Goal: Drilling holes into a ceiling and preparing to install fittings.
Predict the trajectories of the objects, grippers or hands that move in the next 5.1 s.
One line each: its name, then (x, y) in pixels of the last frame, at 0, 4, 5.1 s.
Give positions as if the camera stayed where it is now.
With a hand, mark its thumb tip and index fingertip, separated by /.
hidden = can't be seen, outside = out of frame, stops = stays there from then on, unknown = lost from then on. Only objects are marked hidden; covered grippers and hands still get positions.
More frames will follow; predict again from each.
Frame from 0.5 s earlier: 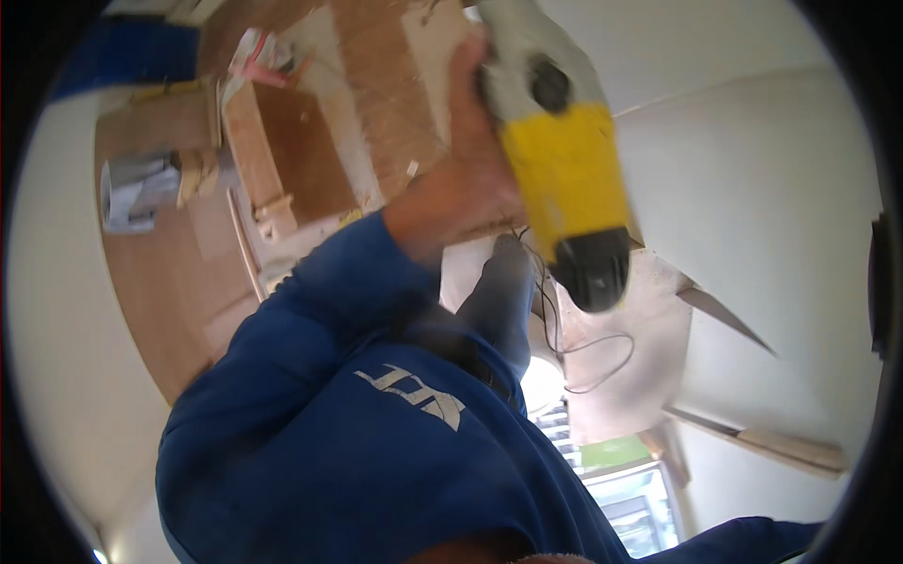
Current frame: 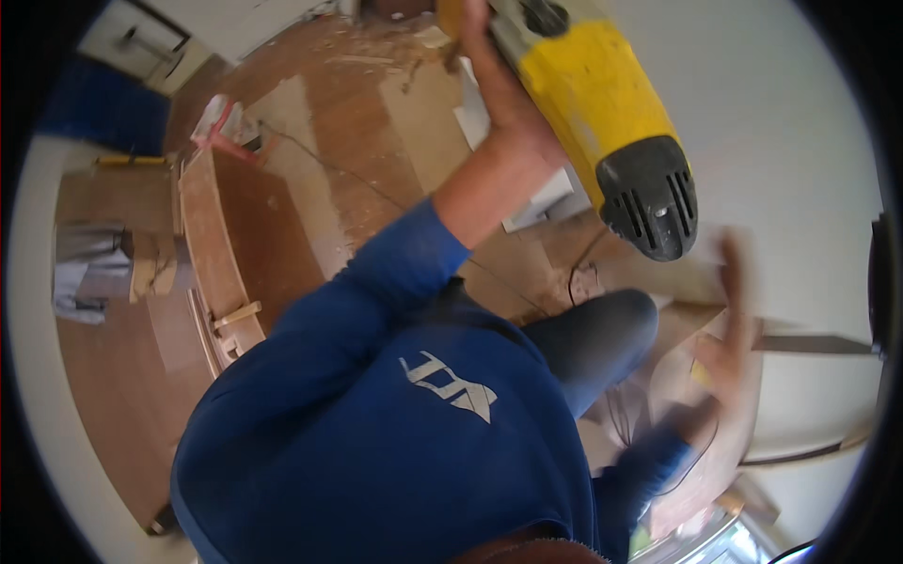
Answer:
yellow and grey electric drill: (590, 92) outside (328, 24)
left hand: outside outside (354, 4)/(356, 19)

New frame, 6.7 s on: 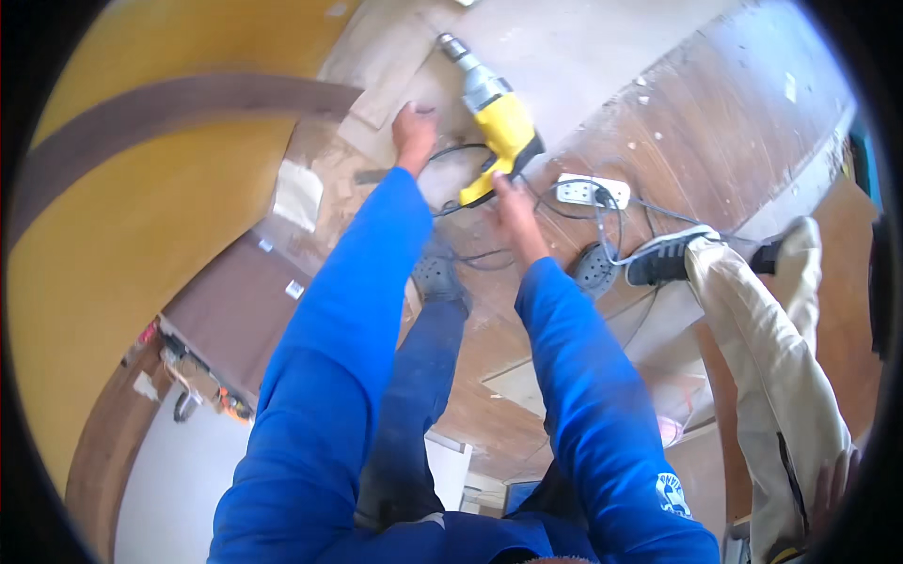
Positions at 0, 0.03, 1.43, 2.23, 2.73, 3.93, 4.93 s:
left hand: (432, 114)/(419, 103) (426, 112)/(409, 98) (200, 429)/(201, 389) unknown
right hand: (497, 167)/(494, 169) (487, 170)/(485, 173) (696, 434)/(689, 438) (783, 451)/(777, 437) unknown

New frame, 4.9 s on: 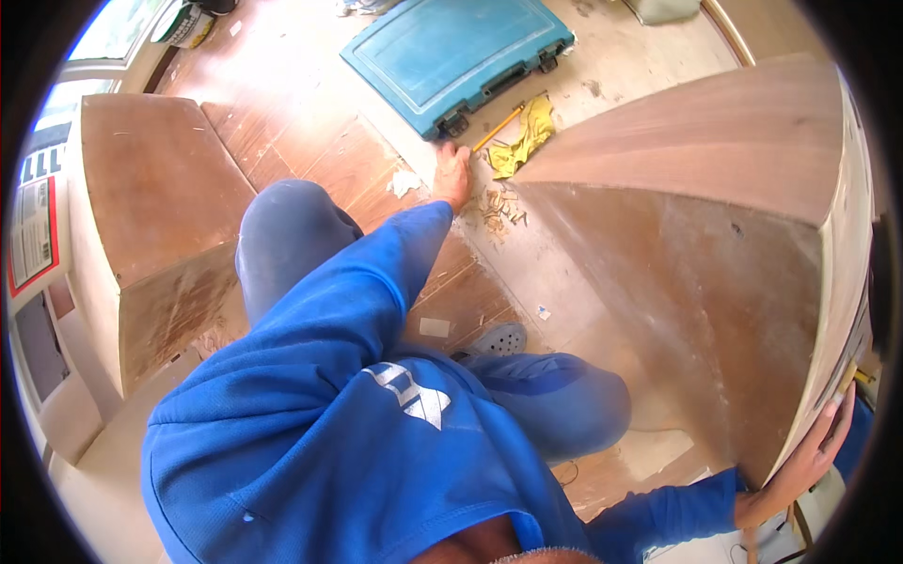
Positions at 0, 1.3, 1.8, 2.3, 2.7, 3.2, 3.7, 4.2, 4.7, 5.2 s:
claw hammer with wooden handle: hidden (838, 422) hidden hidden hidden (844, 402) (844, 402) (844, 402) hidden hidden
teal plastic tool case: (454, 56) (454, 56) (454, 56) (454, 56) (454, 56) (454, 56) (454, 56) (469, 37) (443, 31) (452, 43)
small blue-grey hand tool: hidden hidden hidden hidden hidden (859, 266) outside outside outside (407, 18)
left hand: (471, 159)/(474, 153) (857, 363)/(865, 339) (506, 71)/(524, 56) (499, 218)/(515, 224) (516, 222)/(521, 219) (782, 392)/(809, 408) (622, 27)/(631, 12) (430, 115)/(445, 109) outside (407, 52)/(408, 48)

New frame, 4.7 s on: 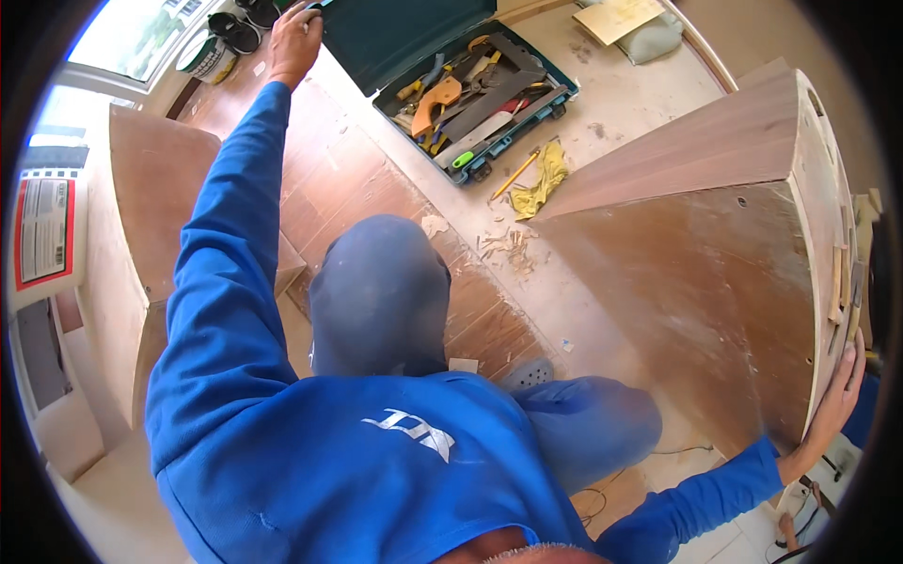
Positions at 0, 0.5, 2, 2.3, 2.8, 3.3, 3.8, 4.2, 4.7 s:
small blue-grey hand tool: (313, 8) (430, 71) (439, 64) stops
file with green and black handle: (483, 148) (483, 148) (483, 148) (483, 148) (481, 150) (482, 153) (443, 162) (524, 176) (513, 177)
left hand: (322, 15)/(320, 6) (431, 103)/(431, 100) (429, 101)/(418, 87) (431, 97)/(422, 84) (471, 160)/(458, 156) (475, 163)/(458, 163) (435, 169)/(426, 180) (518, 193)/(507, 190) (510, 143)/(510, 125)

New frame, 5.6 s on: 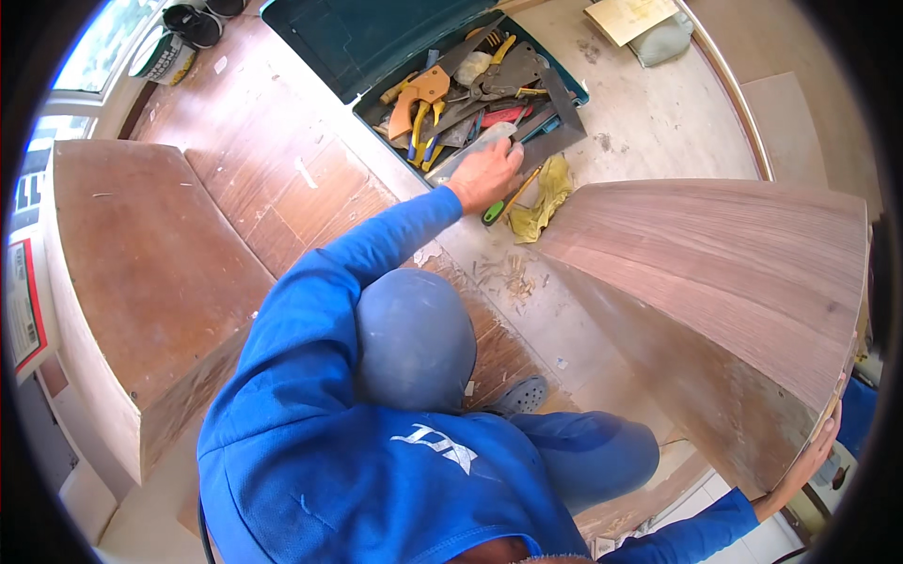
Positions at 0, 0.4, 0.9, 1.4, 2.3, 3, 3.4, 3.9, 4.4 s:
dark metal try square: (550, 141) (523, 116) (512, 88) (516, 111) stops
steel chisel with dark handle: hidden hidden hidden hidden hidden outside hidden (731, 555) (795, 520)
left hand: (517, 174)/(514, 145) (488, 147)/(484, 118) (500, 127)/(501, 101) (549, 79)/(555, 75) (549, 85)/(547, 83) unknown
right hand: (835, 413)/(839, 393) (835, 416)/(839, 396) (833, 414)/(839, 401) (833, 423)/(836, 403) (830, 422)/(835, 405) (825, 428)/(831, 408) unknown

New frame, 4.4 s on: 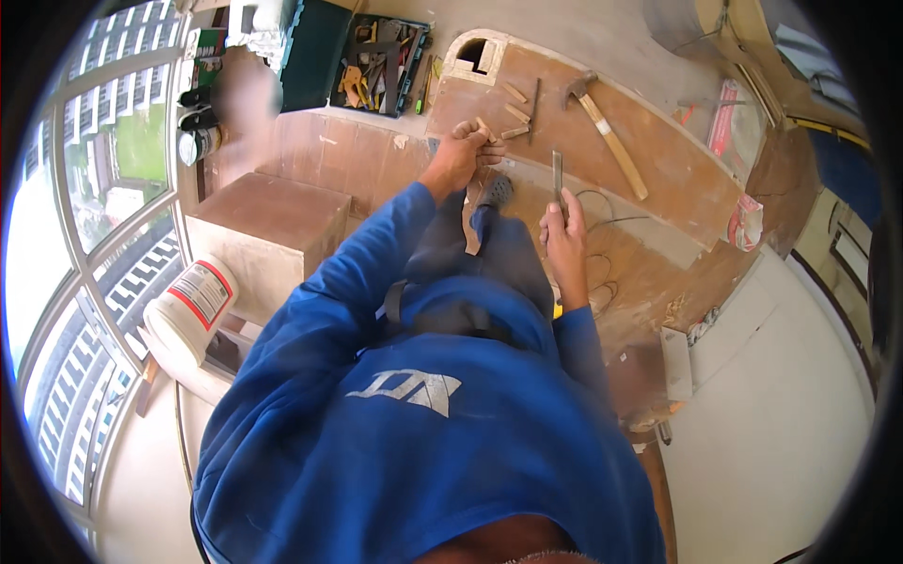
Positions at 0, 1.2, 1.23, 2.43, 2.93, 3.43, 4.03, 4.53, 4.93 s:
steel chisel with dark handle: (559, 190) (508, 134) (506, 139) (488, 129) stops
right hand: (556, 200)/(555, 186) (522, 149)/(516, 132) (519, 151)/(513, 134) (500, 142)/(495, 131) (505, 146)/(497, 133) (503, 144)/(498, 128) (510, 161)/(502, 139) (503, 157)/(502, 137) (502, 156)/(499, 138)

